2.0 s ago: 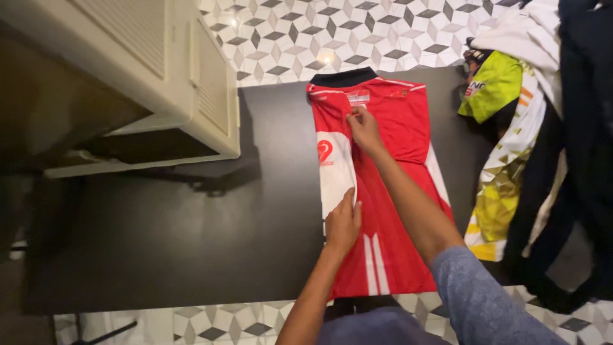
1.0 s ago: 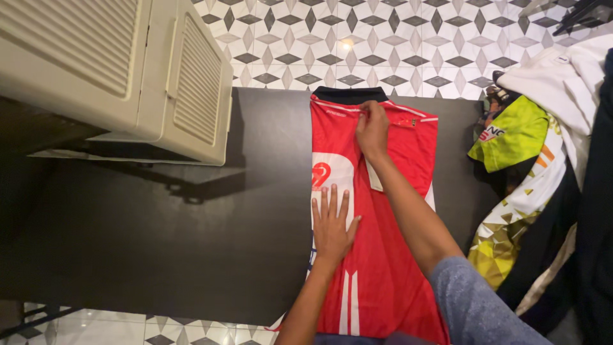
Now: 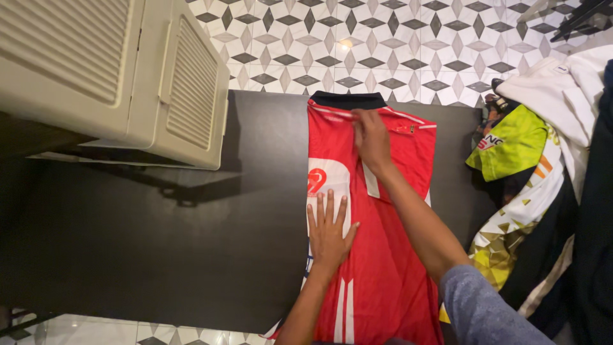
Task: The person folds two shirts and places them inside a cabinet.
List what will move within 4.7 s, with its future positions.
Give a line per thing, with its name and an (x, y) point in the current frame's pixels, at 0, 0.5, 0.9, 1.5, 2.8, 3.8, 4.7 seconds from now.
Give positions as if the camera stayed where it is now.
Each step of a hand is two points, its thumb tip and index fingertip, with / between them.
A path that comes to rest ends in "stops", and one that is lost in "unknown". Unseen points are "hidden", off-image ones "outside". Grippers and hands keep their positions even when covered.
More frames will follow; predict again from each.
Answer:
red and white jersey with black collar: (370, 220) (370, 220) (373, 218) (373, 226) (377, 225) (376, 250) (380, 238)
left hand: (357, 222)/(343, 195) (358, 223)/(344, 194) (361, 225)/(345, 197) (298, 334)/(287, 319) (300, 323)/(303, 320) outside/(325, 343) (355, 333)/(349, 310)
right hand: (355, 124)/(355, 113) (309, 138)/(314, 107) (312, 137)/(318, 107) (338, 306)/(339, 282) (347, 317)/(342, 318) outside/(346, 341) (366, 318)/(367, 310)

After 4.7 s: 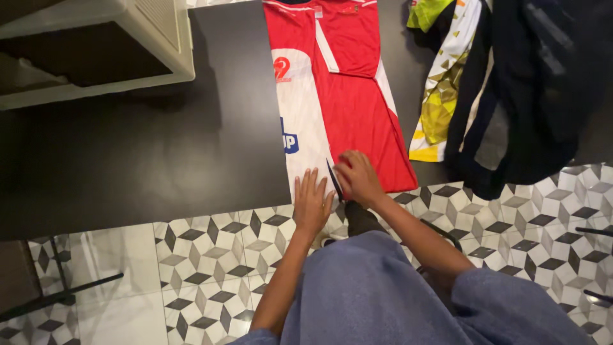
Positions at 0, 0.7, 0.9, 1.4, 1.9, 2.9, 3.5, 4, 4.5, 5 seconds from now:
red and white jersey with black collar: (335, 101) (326, 90) (323, 95) (326, 88) (311, 88) (303, 88) (301, 82) (305, 84) (300, 88) (299, 89)
left hand: (333, 192)/(324, 176) (393, 107)/(379, 102) (400, 118)/(382, 119) (376, 118)/(366, 109) (335, 113)/(334, 117) (313, 103)/(302, 81) (307, 103)/(306, 80) (313, 108)/(306, 80) (308, 110)/(302, 82) (317, 163)/(313, 155)
right hand: (338, 174)/(338, 167) (367, 39)/(376, 26) (359, 39)/(370, 34) (364, 23)/(372, 12) (314, 23)/(311, 6) (281, 14)/(291, 4) (278, 5)/outside (282, 25)/outside (328, 153)/(329, 136) (345, 177)/(349, 169)

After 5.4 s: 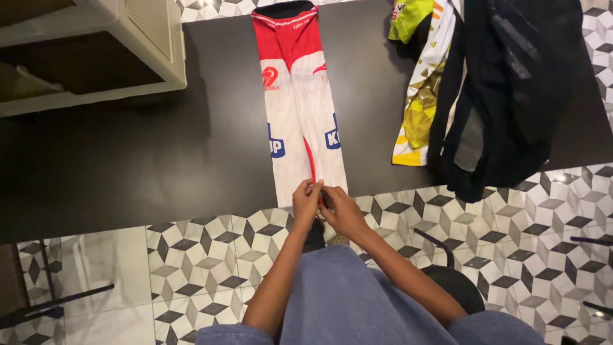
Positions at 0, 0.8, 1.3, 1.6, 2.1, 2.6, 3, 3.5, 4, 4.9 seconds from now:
red and white jersey with black collar: (300, 107) (299, 112) (297, 113) (299, 113) (299, 105) (299, 104) (298, 99) stops
left hand: (319, 182)/(319, 182) (303, 194)/(297, 189) (300, 203)/(292, 190) (317, 197)/(310, 175) (314, 155)/(307, 134) (313, 101)/(301, 76) stops
right hand: (321, 206)/(321, 191) (340, 200)/(350, 193) (344, 199)/(349, 197) (324, 200)/(324, 181) (312, 131)/(311, 114) (307, 34)/(307, 15) (309, 3)/outside (279, 25)/(282, 16) (272, 22)/(277, 15) (273, 46)/(276, 17)

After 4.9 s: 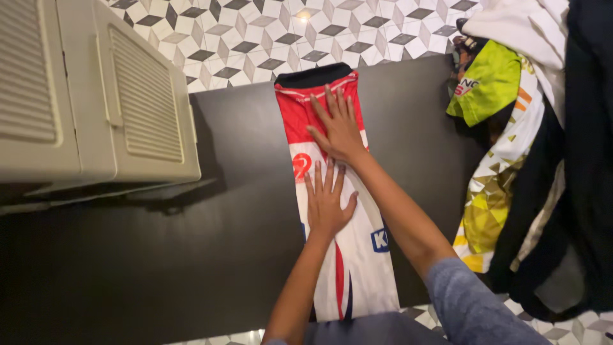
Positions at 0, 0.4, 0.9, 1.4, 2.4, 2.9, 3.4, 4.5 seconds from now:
red and white jersey with black collar: (335, 190) (335, 193) (337, 207) (338, 206) (343, 218) (345, 242) (338, 190) (341, 205)
left hand: (354, 192)/(341, 165) (346, 194)/(339, 167) (355, 286)/(344, 261) (325, 330)/(306, 317) (330, 342)/(322, 329) outside (300, 242)/(294, 228) (318, 300)/(312, 296)
right hand: (308, 129)/(312, 96) (353, 232)/(354, 206) (376, 335)/(371, 313) (394, 318)/(397, 306) (389, 335)/(389, 319) outside (412, 218)/(408, 215) (392, 290)/(397, 279)

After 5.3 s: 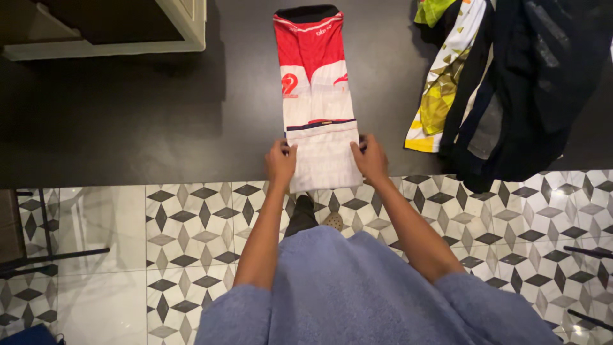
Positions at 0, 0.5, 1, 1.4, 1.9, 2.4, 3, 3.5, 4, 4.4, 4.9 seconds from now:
red and white jersey with black collar: (317, 99) (318, 100) (318, 105) (317, 105) (314, 108) (314, 108) (316, 133) (317, 113) (317, 108) (318, 106) (312, 111)
left hand: (295, 145)/(286, 141) (289, 136)/(283, 135) (316, 158)/(305, 135) (299, 194)/(284, 174) (294, 197)/(291, 193) (291, 199)/(284, 191) (294, 235)/(291, 220) (286, 130)/(287, 131) (297, 130)/(285, 116) (316, 140)/(304, 117) (289, 171)/(277, 157)
right hand: (352, 144)/(361, 142) (358, 131)/(364, 128) (337, 153)/(348, 126) (354, 187)/(367, 163) (355, 186)/(363, 182) (358, 189)/(365, 180) (368, 224)/(361, 212) (358, 125)/(357, 127) (357, 120)/(361, 111) (332, 133)/(340, 108) (347, 165)/(357, 146)

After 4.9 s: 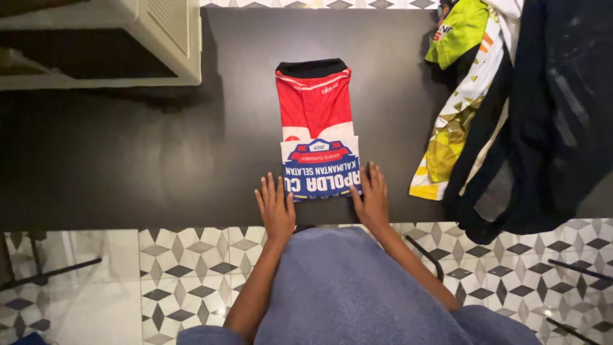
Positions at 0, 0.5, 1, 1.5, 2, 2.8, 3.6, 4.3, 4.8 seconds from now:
red and white jersey with black collar: (317, 129) (317, 126) (318, 135) (318, 140) (325, 171) (322, 162) (320, 166) (319, 159) (320, 160)
left hand: (291, 193)/(279, 177) (291, 194)/(284, 191) (297, 207)/(289, 192) (291, 207)/(289, 197) (292, 199)/(290, 193) (291, 144)/(274, 133) (295, 183)/(281, 167) (286, 184)/(284, 182) (291, 189)/(283, 184)
right hand: (352, 187)/(362, 167) (355, 179)/(360, 178) (356, 203)/(356, 189) (359, 203)/(357, 193) (371, 187)/(370, 183) (355, 136)/(363, 124) (345, 179)/(359, 158) (357, 175)/(359, 173) (355, 180)/(360, 177)

